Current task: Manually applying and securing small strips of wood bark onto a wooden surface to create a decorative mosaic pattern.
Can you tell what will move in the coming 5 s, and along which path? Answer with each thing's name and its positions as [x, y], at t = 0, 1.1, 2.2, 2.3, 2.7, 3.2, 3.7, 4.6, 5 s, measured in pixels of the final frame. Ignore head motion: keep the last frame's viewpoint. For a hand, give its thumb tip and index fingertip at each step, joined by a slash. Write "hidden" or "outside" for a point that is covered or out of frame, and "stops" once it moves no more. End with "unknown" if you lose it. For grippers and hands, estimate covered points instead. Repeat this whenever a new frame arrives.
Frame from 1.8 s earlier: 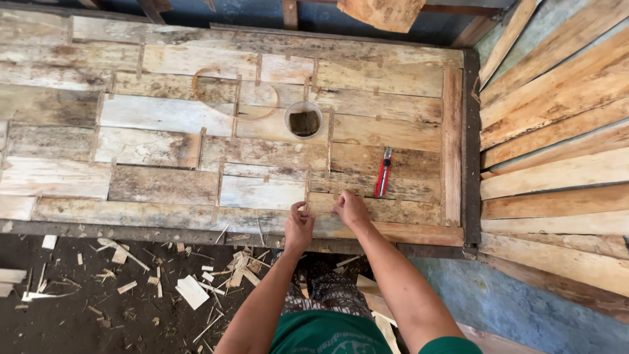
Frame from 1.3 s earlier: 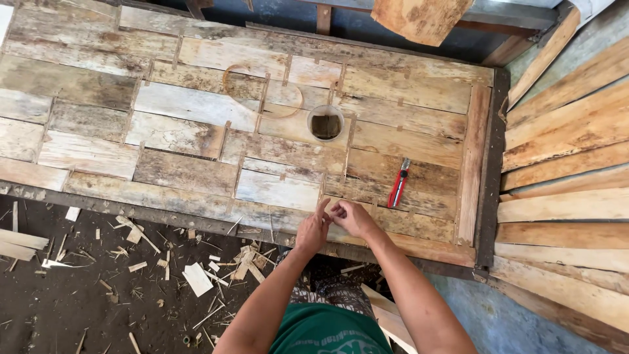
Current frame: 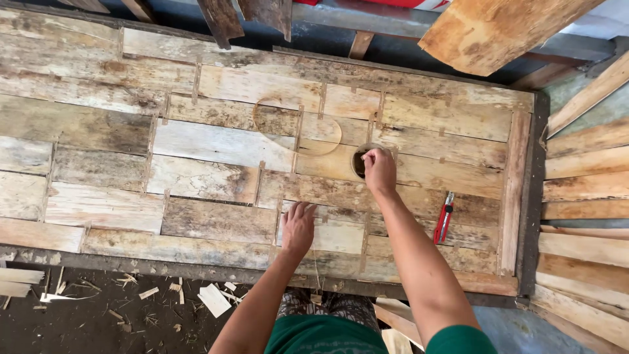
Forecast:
long curled strip of brown tape: [297, 125] [297, 125] [297, 125] [297, 125] [297, 125] [297, 125] [297, 125] [283, 120] [283, 134]
left hand: [312, 220]/[314, 205] [317, 225]/[317, 203] [317, 228]/[317, 205] [316, 227]/[316, 204] [315, 228]/[316, 203] [316, 224]/[318, 203] [307, 209]/[311, 202] [314, 160]/[316, 159] [304, 159]/[305, 158]
right hand: [367, 156]/[368, 157] [332, 206]/[341, 199] [329, 206]/[343, 199] [328, 206]/[343, 201] [328, 211]/[341, 199] [332, 201]/[342, 196] [330, 200]/[341, 196] [318, 161]/[321, 144] [313, 160]/[315, 160]

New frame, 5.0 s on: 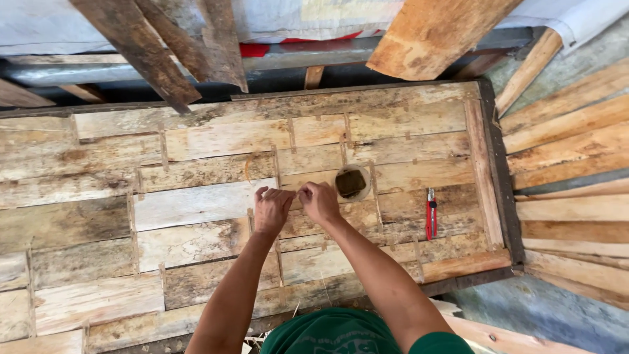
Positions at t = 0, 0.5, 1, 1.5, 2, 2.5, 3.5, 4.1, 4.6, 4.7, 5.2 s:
long curled strip of brown tape: [265, 178] [239, 189] stops
short strip of brown tape: hidden hidden [316, 202] [352, 213] [361, 178] [356, 176] [325, 232] [321, 267] [305, 274] [301, 275] [293, 286]
left hand: [291, 197]/[292, 196] [297, 196]/[293, 181] [320, 205]/[318, 211] [350, 220]/[346, 215] [352, 186]/[347, 191] [353, 181]/[344, 185] [321, 247]/[323, 251] [315, 279]/[315, 280] [302, 286]/[303, 288] [298, 288]/[299, 290] [290, 296]/[291, 297]
right hand: [300, 195]/[302, 194] [316, 193]/[312, 190] [346, 207]/[337, 202] [355, 210]/[352, 205] [360, 178]/[375, 167] [351, 177]/[368, 170] [348, 250]/[348, 250] [325, 299]/[322, 297] [327, 318]/[320, 318] [326, 327]/[319, 327] [311, 340]/[305, 335]

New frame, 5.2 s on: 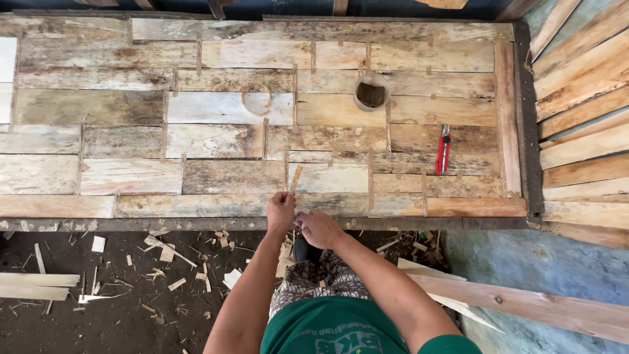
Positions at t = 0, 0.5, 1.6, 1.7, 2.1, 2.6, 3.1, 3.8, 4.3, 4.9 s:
short strip of brown tape: [295, 182] [326, 200] [329, 208] [330, 208] [328, 208] [328, 207] [332, 205] [322, 198] [324, 196] [318, 195]
left hand: [291, 192]/[292, 197] [321, 208]/[319, 216] [330, 217]/[326, 223] [330, 217]/[326, 223] [329, 218]/[325, 227] [330, 216]/[328, 223] [343, 218]/[342, 221] [312, 206]/[311, 207] stops
right hand: [304, 228]/[299, 223] [333, 188]/[337, 183] [329, 188]/[333, 189] [329, 188]/[333, 189] [328, 187]/[335, 185] [324, 195]/[335, 185] [326, 195]/[338, 186] [325, 190]/[339, 184] stops

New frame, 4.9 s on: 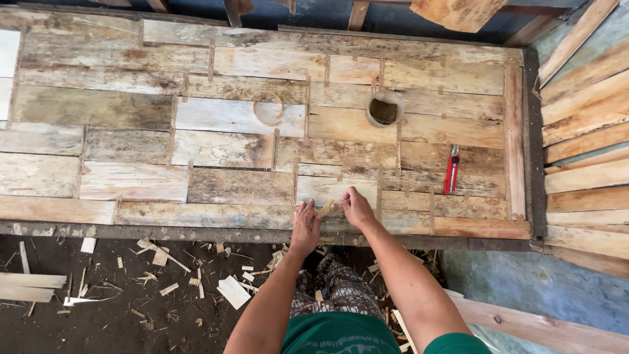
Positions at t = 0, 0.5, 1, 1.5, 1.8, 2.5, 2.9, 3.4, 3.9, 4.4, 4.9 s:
short strip of brown tape: [326, 208] [328, 209] [328, 199] [335, 158] stops
left hand: [318, 216]/[317, 217] [320, 216]/[318, 218] [322, 208]/[319, 209] [329, 167]/[328, 164] [327, 167]/[322, 154] [327, 167]/[322, 155] [327, 166]/[327, 165] [326, 166]/[327, 169] [327, 169]/[324, 159] [326, 168]/[327, 170] [326, 168]/[323, 157]
right hand: [336, 202]/[347, 196] [334, 205]/[347, 199] [345, 177]/[353, 177] [348, 154]/[357, 153] [344, 160]/[357, 155] [342, 157]/[358, 155] [346, 157]/[357, 154] [336, 168]/[356, 150] [336, 170]/[357, 156] [339, 179]/[354, 151] [336, 171]/[354, 153]

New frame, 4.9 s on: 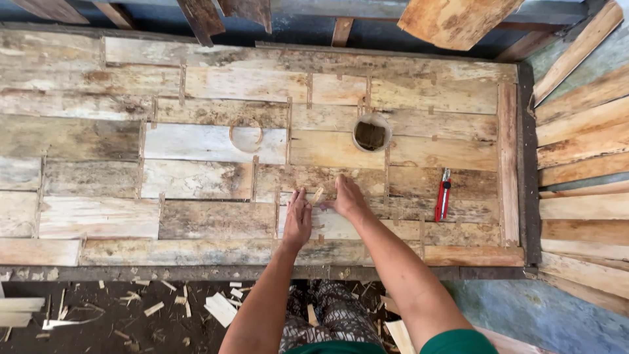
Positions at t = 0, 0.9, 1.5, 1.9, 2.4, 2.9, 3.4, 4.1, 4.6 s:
short strip of brown tape: [316, 196] [314, 194] [315, 198] [312, 205] [311, 205] [312, 206] [315, 209] [337, 230] [364, 220]
left hand: [308, 206]/[305, 193] [308, 203]/[308, 207] [310, 207]/[310, 207] [305, 215]/[305, 206] [303, 215]/[303, 205] [304, 215]/[304, 204] [309, 216]/[310, 214] [334, 242]/[333, 242] [358, 230]/[356, 225]
right hand: [319, 207]/[338, 187] [319, 226]/[332, 227] [319, 248]/[337, 240] [326, 214]/[336, 194] [319, 217]/[336, 191] [315, 241]/[329, 210] [375, 250]/[405, 238] [385, 244]/[408, 231] [364, 225]/[365, 226]

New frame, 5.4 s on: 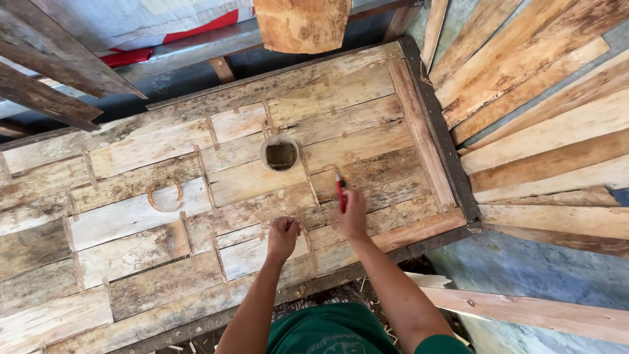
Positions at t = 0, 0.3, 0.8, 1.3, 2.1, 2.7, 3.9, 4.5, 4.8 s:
clear plastic cup with dark sponge: [280, 153] [280, 153] [280, 153] [280, 153] [298, 147] [312, 144] stops
red utility knife: [340, 190] [323, 189] [290, 183] stops
short strip of brown tape: [296, 217] [296, 218] [285, 197] [285, 148] [291, 169] [257, 183] [243, 190] stops
left hand: [298, 220]/[300, 224] [290, 216]/[290, 223] [284, 203]/[287, 206] [278, 162]/[280, 174] [280, 193]/[281, 198] [253, 192]/[257, 197] [240, 209]/[245, 212] stops
right hand: [338, 203]/[345, 192] [310, 210]/[315, 197] [290, 186]/[294, 186] [276, 158]/[301, 135] [304, 144]/[315, 145] [252, 169]/[256, 152] [256, 178]/[257, 178] [243, 170]/[247, 169] [234, 167]/[238, 166]

